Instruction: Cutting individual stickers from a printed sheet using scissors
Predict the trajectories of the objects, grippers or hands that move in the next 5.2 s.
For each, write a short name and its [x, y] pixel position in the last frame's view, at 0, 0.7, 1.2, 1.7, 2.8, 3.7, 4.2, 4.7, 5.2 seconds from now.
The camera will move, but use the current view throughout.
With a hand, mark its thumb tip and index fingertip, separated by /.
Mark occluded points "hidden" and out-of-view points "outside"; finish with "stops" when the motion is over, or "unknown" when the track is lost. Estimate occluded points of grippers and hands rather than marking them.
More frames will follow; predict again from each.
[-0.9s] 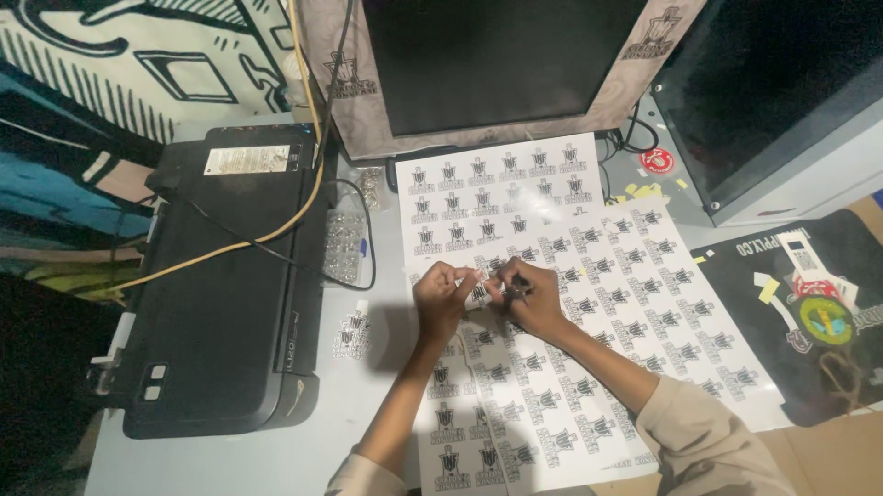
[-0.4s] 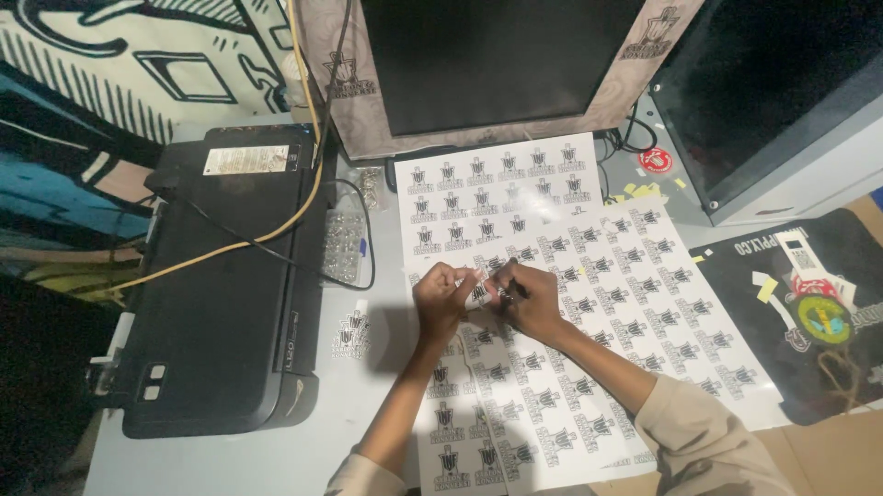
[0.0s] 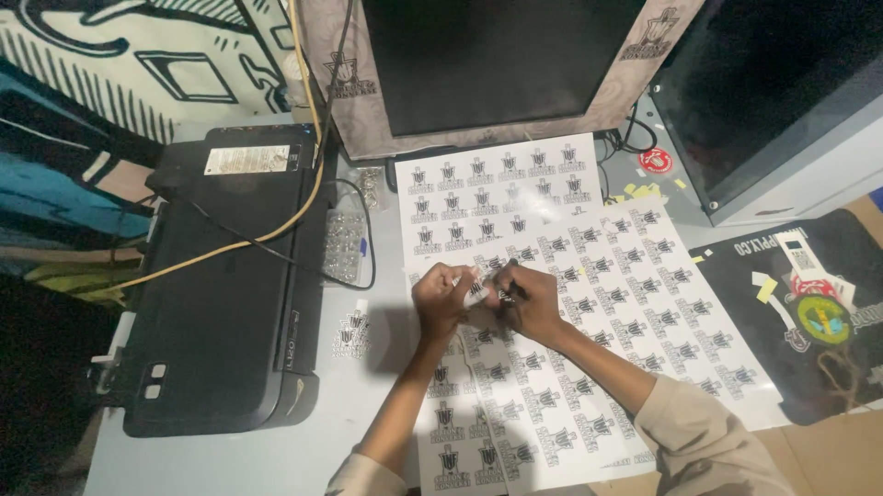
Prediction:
black-handled scissors: [509, 289] [516, 267] [510, 303] [509, 304] [507, 303] [510, 307] [507, 309] [509, 308] [516, 308]
small cut-out logo sticker: [476, 288] [468, 278] [485, 279] [489, 281] [486, 282] [488, 288] [489, 294] [495, 290] [497, 294]
left hand: [473, 270]/[455, 287] [464, 260]/[459, 261] [487, 279]/[483, 265] [491, 288]/[487, 272] [486, 286]/[478, 268] [482, 287]/[475, 283] [484, 286]/[462, 275] stops
right hand: [483, 291]/[503, 290] [483, 296]/[486, 285] [493, 326]/[496, 331] [490, 327]/[505, 330] [491, 325]/[502, 329] [494, 329]/[506, 334] [490, 333]/[517, 339] [481, 335]/[497, 342] [509, 338]/[496, 322]

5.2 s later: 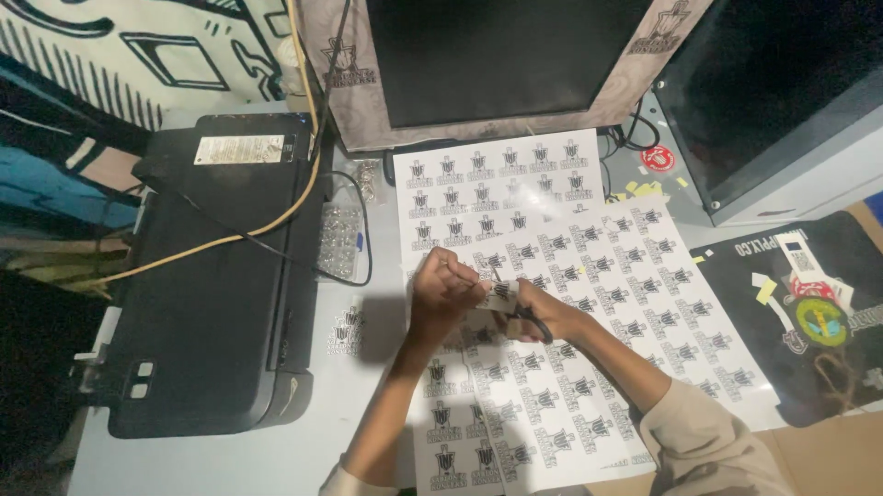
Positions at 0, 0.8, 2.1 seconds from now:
small cut-out logo sticker: [498, 293] [494, 301] [478, 283]
left hand: [489, 288]/[459, 277] [486, 294]/[455, 267] [488, 281]/[486, 268]
right hand: [510, 338]/[496, 321] [505, 333]/[504, 320] [492, 328]/[506, 334]

